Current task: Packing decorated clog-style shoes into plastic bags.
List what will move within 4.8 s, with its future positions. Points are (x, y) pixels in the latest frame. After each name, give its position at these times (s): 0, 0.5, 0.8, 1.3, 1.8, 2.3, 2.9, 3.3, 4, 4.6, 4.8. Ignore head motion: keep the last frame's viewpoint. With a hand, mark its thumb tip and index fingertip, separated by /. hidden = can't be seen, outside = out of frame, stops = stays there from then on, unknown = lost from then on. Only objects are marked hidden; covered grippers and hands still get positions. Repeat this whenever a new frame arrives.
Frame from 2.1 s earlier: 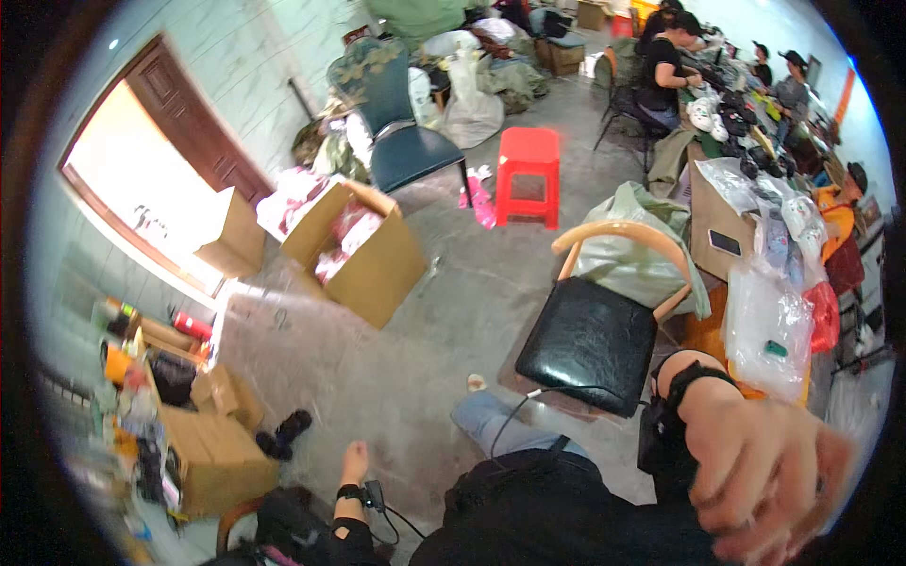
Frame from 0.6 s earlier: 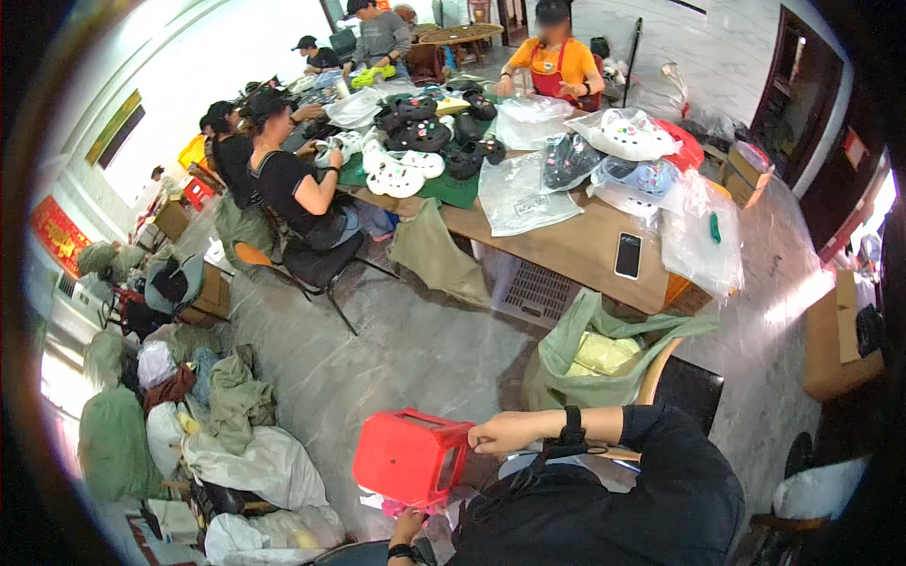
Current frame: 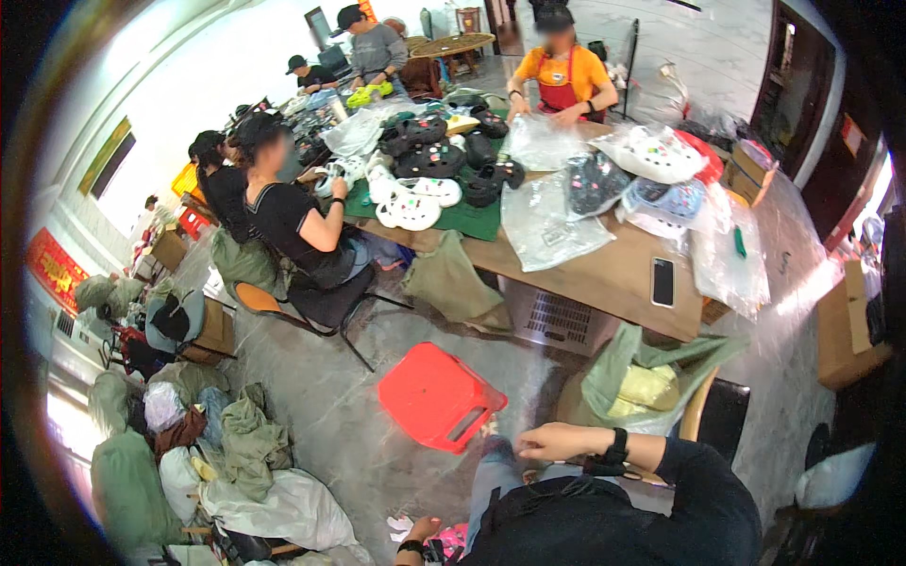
clear plastic bag: (549, 224) (549, 224) (549, 224) (549, 224) (549, 224) (549, 224) (516, 236) (503, 264) stops
clear plastic bag: hidden (351, 132) (351, 132) (351, 132) (351, 132) hidden hidden hidden (499, 173) (511, 212) (506, 240)
clear plastic bag: hidden hidden hidden hidden hidden hidden hidden hidden (506, 166) (596, 180) (615, 126)
left hand: (440, 520)/(438, 520) (408, 448)/(407, 452) (401, 415)/(401, 418) (424, 361)/(424, 365) (436, 326)/(436, 330) (446, 263)/(450, 259) (468, 255)/(484, 245) (446, 222)/(442, 210) (448, 148)/(458, 166) (461, 212)/(466, 211) (458, 239)/(464, 237)
right hand: (524, 457)/(519, 450) (493, 369)/(491, 359) (520, 287)/(523, 273) (533, 277)/(532, 275) (515, 274)/(517, 275) (479, 256)/(483, 260) (491, 224)/(498, 218) (504, 131)/(498, 141) (522, 183)/(527, 181) (586, 177)/(598, 171) (562, 169)/(572, 154)

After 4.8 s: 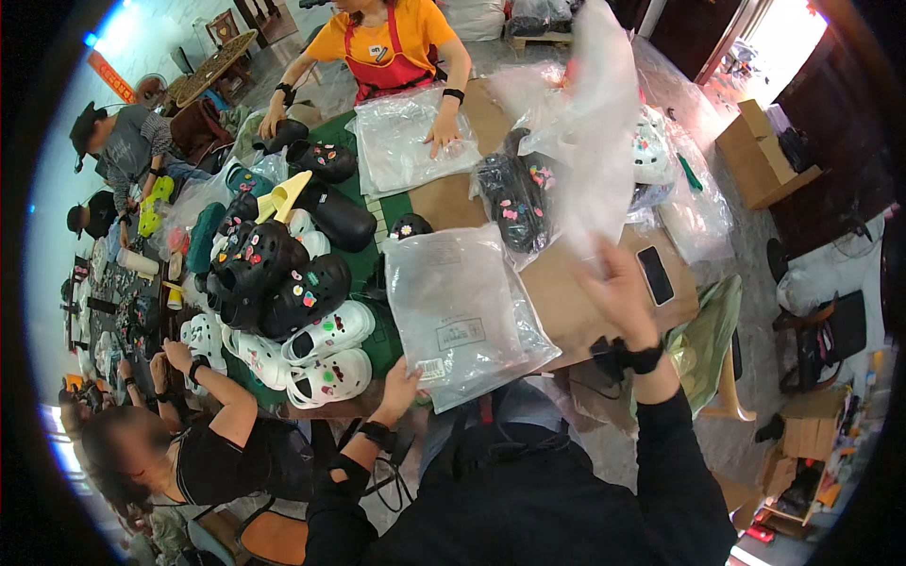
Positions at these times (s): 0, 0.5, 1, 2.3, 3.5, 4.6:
pair of black decorated clogs: (255, 265) (255, 265) (255, 265) (255, 265) (258, 224) (505, 311)
clear plastic bag: (450, 304) (442, 335) (452, 325) (434, 319) stops
clear plastic bag: (597, 134) (482, 310) (540, 224) (494, 295) stops
left hand: (420, 368)/(421, 357) (447, 391)/(447, 388) (434, 382)/(436, 380) (313, 318)/(295, 313) (241, 267)/(240, 258) (472, 388)/(472, 366)
right hand: (577, 269)/(580, 234) (518, 362)/(504, 355) (575, 291)/(568, 293) (491, 360)/(483, 341) (496, 365)/(488, 342) (532, 348)/(535, 313)

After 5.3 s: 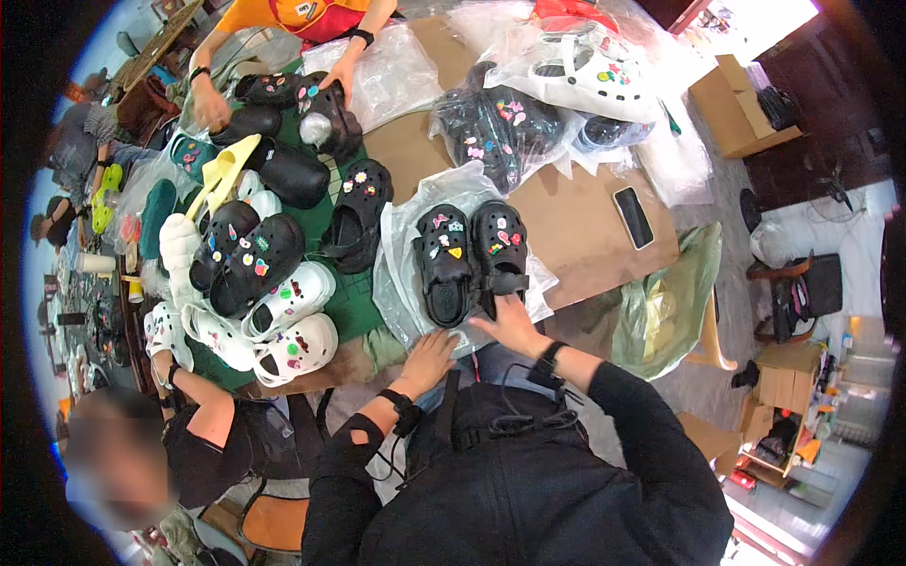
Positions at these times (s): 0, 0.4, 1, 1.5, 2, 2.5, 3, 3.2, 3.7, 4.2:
pair of black decorated clogs: (473, 259) (483, 259) (531, 343) (532, 339) (519, 322) (509, 317) (505, 320) (504, 320) (507, 314) (508, 305)
clear plastic bag: (460, 255) (460, 255) (471, 246) (480, 238) (469, 235) (470, 238) stops
left hand: (450, 359)/(458, 340) (452, 349)/(459, 332) (454, 316)/(463, 302) (473, 305)/(488, 274) (451, 329)/(471, 306) (443, 307)/(439, 305) (440, 315)/(440, 305) (440, 323)/(442, 310) (446, 327)/(448, 317) (460, 344)/(466, 327)
right hand: (476, 316)/(492, 293) (487, 280)/(499, 260) (559, 369)/(546, 337) (561, 363)/(545, 339) (547, 336)/(543, 314) (537, 329)/(539, 315) (531, 329)/(533, 315) (532, 328)/(536, 317) (528, 324)/(534, 311) (526, 313)/(534, 302)

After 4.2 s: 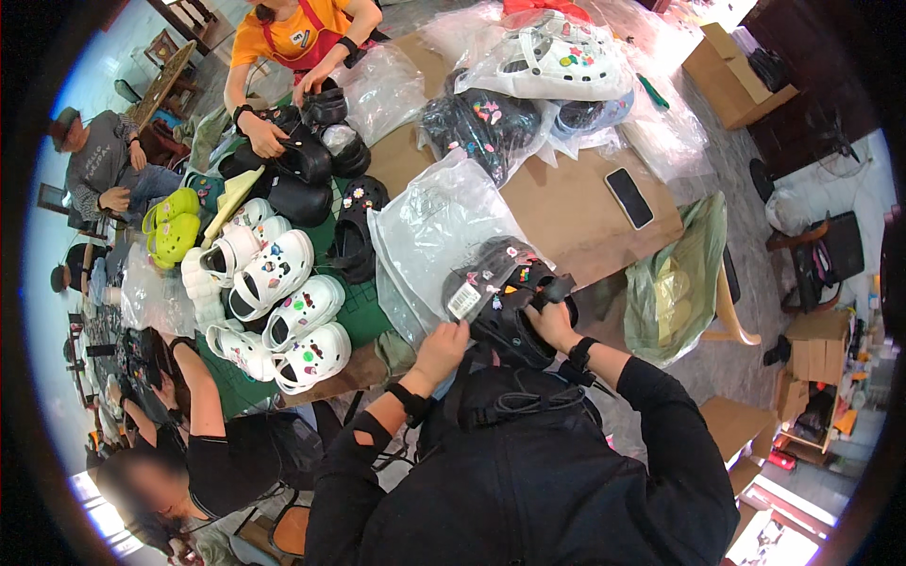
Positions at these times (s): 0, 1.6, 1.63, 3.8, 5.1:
pair of black decorated clogs: (510, 300) (470, 275) (470, 276) (477, 292) (450, 279)
clear plastic bag: (460, 241) (455, 236) (455, 237) (469, 284) (452, 279)
left hand: (462, 341)/(465, 324) (449, 304)/(444, 302) (449, 304)/(444, 302) (458, 351)/(454, 338) (426, 357)/(427, 370)
right hand: (524, 305)/(532, 294) (483, 318)/(470, 287) (485, 323)/(470, 293) (550, 308)/(537, 302) (498, 207)/(517, 220)

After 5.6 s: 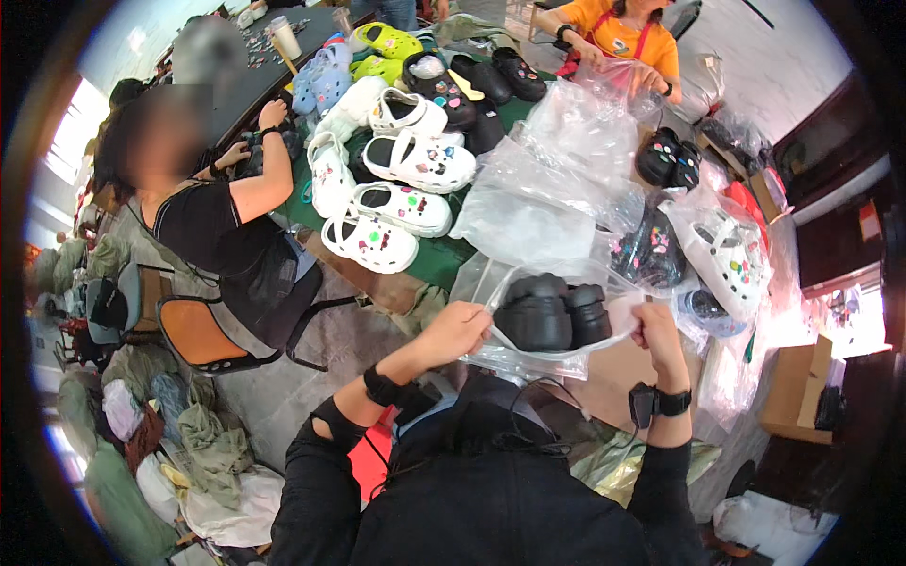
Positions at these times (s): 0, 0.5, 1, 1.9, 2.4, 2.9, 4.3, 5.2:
pair of black decorated clogs: (552, 314) (513, 328) (506, 334) (376, 323) (321, 345) (356, 354) hidden hidden
clear plastic bag: (552, 311) (490, 315) (490, 323) (363, 324) (315, 344) (352, 353) hidden hidden
olive green woven sack: (411, 308) (411, 308) (411, 308) (363, 304) (384, 324) (400, 319) (304, 297) (424, 328)
left hand: (486, 319)/(478, 336) (488, 345)/(487, 353) (391, 323)/(400, 334) (366, 322)/(379, 325) (351, 376)/(349, 367) (336, 373)/(347, 370) (250, 266)/(267, 251) (384, 320)/(389, 311)
right hand: (637, 308)/(637, 329) (500, 368)/(496, 315) (567, 363)/(563, 341) (402, 353)/(407, 357) (346, 367)/(332, 359) (363, 370)/(355, 368) (339, 317)/(349, 333) (513, 258)/(522, 241)

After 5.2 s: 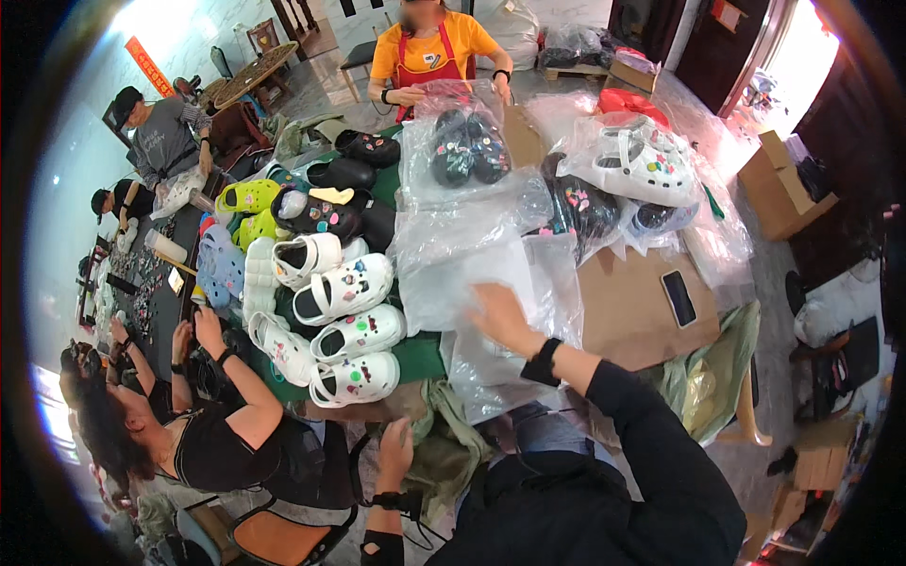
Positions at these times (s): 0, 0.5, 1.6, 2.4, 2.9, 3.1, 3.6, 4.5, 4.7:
clear plastic bag: (460, 269) (475, 255) (529, 292) (461, 238) (427, 209) (413, 221) (387, 256) (503, 326) (501, 311)
clear plastic bag: (488, 219) (505, 214) (610, 288) (613, 302) (525, 311) (521, 301) (516, 315) hidden hidden
left hand: (412, 431)/(411, 421) (415, 308)/(419, 309) (540, 364)/(571, 339) (418, 300)/(424, 295) (355, 300)/(346, 273) (329, 313)/(325, 289) (309, 336)/(296, 318) (462, 408)/(485, 407) (455, 388)/(474, 382)
right hand: (471, 314)/(468, 294) (546, 176)/(541, 177) (582, 338)/(572, 334) (620, 334)/(613, 326) (562, 376)/(546, 372) (567, 345)/(545, 342) (573, 296)/(550, 291) (558, 298)/(551, 288) (547, 300)/(547, 300)

